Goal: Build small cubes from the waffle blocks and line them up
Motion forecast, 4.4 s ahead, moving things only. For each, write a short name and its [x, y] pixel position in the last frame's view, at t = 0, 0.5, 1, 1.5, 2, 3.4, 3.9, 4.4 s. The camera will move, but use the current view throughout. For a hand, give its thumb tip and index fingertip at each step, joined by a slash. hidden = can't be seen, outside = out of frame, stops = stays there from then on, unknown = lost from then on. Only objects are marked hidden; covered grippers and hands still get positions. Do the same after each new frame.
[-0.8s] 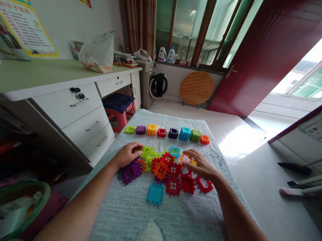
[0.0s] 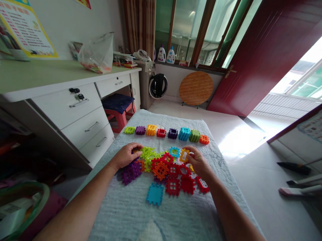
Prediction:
yellow waffle tile with window: [185, 155] [178, 156] [184, 156] [184, 155] [188, 153] [184, 154] stops
yellow square waffle tile: [192, 167] [192, 167] [192, 167] [192, 167] [192, 167] [188, 166] [190, 156] [187, 154]
right hand: [186, 156]/[183, 150] [181, 158]/[179, 155] [184, 157]/[185, 152] [184, 154]/[183, 152] [189, 151]/[188, 149] [187, 163]/[187, 157] [187, 159]/[188, 152] [184, 158]/[183, 151]

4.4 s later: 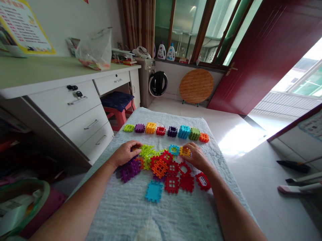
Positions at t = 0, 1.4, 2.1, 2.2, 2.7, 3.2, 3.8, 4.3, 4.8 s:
yellow waffle tile with window: [185, 152] [166, 158] [151, 124] stops
yellow square waffle tile: [186, 152] [166, 157] [151, 123] stops
left hand: [142, 150]/[143, 146] [165, 164]/[165, 150] [133, 137]/[134, 136] [133, 137]/[134, 136] [133, 138]/[134, 136] [133, 139]/[135, 138] [138, 144]/[140, 141] stops
right hand: [183, 156]/[183, 149] [166, 163]/[165, 147] [151, 127]/[151, 119] [150, 127]/[150, 120] [150, 128]/[150, 120] [160, 136]/[159, 125] [158, 168]/[152, 157] [176, 158]/[172, 154] [168, 162]/[163, 155]

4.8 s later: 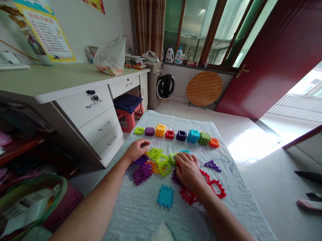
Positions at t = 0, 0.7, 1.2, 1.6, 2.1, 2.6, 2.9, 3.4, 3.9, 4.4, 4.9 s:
red four-pane waffle tile: hidden hidden hidden [189, 169] [191, 169] [193, 169] [194, 170] [196, 171] [196, 171] [196, 171] hidden
light blue waffle tile with round hole: [185, 152] [185, 152] [185, 152] [188, 158] [192, 159] [197, 159] stops
lime waffle tile with round hole: hidden hidden hidden hidden hidden hidden hidden [166, 174] [168, 183] [169, 188] [186, 164]
lime waffle tile with arched window: hidden hidden hidden [179, 168] [179, 168] [179, 168] [183, 165] stops
right hand: [179, 168]/[174, 160] [184, 166]/[177, 157] [181, 163]/[180, 160] [189, 160]/[184, 158] [194, 160]/[191, 160] [178, 176]/[177, 163] [181, 171]/[178, 159] [169, 170]/[167, 171] [169, 187]/[170, 184] [167, 199]/[165, 184] [185, 169]/[183, 159]

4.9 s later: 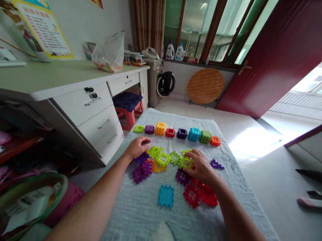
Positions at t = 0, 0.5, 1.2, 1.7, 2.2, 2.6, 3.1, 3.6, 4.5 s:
lime waffle tile with round hole: [187, 163] [186, 163] [172, 165] [172, 164] [172, 162] [170, 163] [141, 132] [140, 127] [141, 127]
lime waffle tile with arched window: [186, 164] [186, 164] [172, 166] [172, 165] [172, 163] [170, 165] [141, 134] [140, 128] [141, 128]
left hand: [150, 144]/[152, 142] [153, 145]/[154, 141] [171, 175]/[175, 159] [172, 172]/[176, 159] [171, 170]/[175, 157] [170, 172]/[172, 161] [140, 138]/[144, 130] [136, 130]/[141, 125] [137, 132]/[141, 128]
right hand: [186, 168]/[184, 157] [185, 169]/[183, 154] [171, 173]/[173, 152] [172, 173]/[174, 153] [174, 171]/[176, 152] [172, 172]/[173, 151] [177, 167]/[180, 148] stops

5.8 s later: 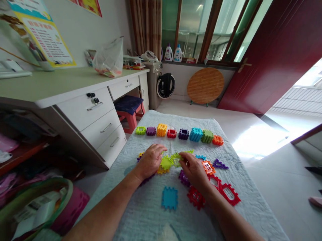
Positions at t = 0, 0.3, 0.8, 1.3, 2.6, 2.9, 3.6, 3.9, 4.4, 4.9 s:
solid lime waffle tile: [167, 162] [166, 164] [168, 160] [166, 164] [176, 168] [175, 167] [176, 167] [176, 165] [139, 133] [140, 128]
lime waffle tile with grid window: [176, 158] [179, 161] [180, 161] [179, 163] [178, 161] [178, 161] [178, 165] [176, 164] [139, 134] [140, 129]
left hand: [160, 156]/[168, 151] [160, 168]/[172, 158] [165, 160]/[172, 156] [168, 172]/[172, 157] [177, 180]/[178, 161] [176, 178]/[177, 162] [177, 177]/[177, 163] [177, 175]/[177, 161] [142, 139]/[141, 129] [141, 132]/[142, 125]
right hand: [181, 161]/[178, 156] [186, 161]/[183, 151] [184, 167]/[178, 154] [182, 170]/[178, 154] [190, 165]/[182, 152] [189, 165]/[180, 155] [188, 168]/[178, 157] [189, 166]/[180, 156] stops

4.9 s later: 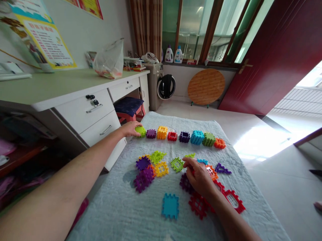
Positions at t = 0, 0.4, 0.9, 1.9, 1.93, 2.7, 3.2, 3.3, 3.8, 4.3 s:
solid lime waffle tile: [155, 158] [155, 158] [155, 158] hidden hidden [164, 162] [164, 165] stops
lime triangular waffle tile: [162, 155] [162, 155] [162, 155] [162, 155] [162, 155] [172, 160] [171, 174] stops
lime four-pane waffle tile: [177, 165] [177, 165] [177, 165] [177, 165] [177, 165] [177, 165] [177, 166] [177, 166] [185, 163] [187, 163]
left hand: [141, 135]/[143, 127] [141, 136]/[145, 128] [140, 137]/[144, 129] [158, 162]/[160, 152] [158, 163]/[160, 153] [161, 166]/[172, 156] [166, 171]/[172, 157] [168, 175]/[172, 159] [168, 172]/[171, 159] [162, 173]/[171, 159]
right hand: [189, 169]/[182, 161] [189, 169]/[182, 161] [189, 169]/[182, 161] [189, 169]/[182, 163] [189, 169]/[182, 163] [190, 169]/[182, 163] [182, 172]/[177, 163] [181, 173]/[179, 166] [190, 160]/[188, 164] [187, 167]/[189, 159]

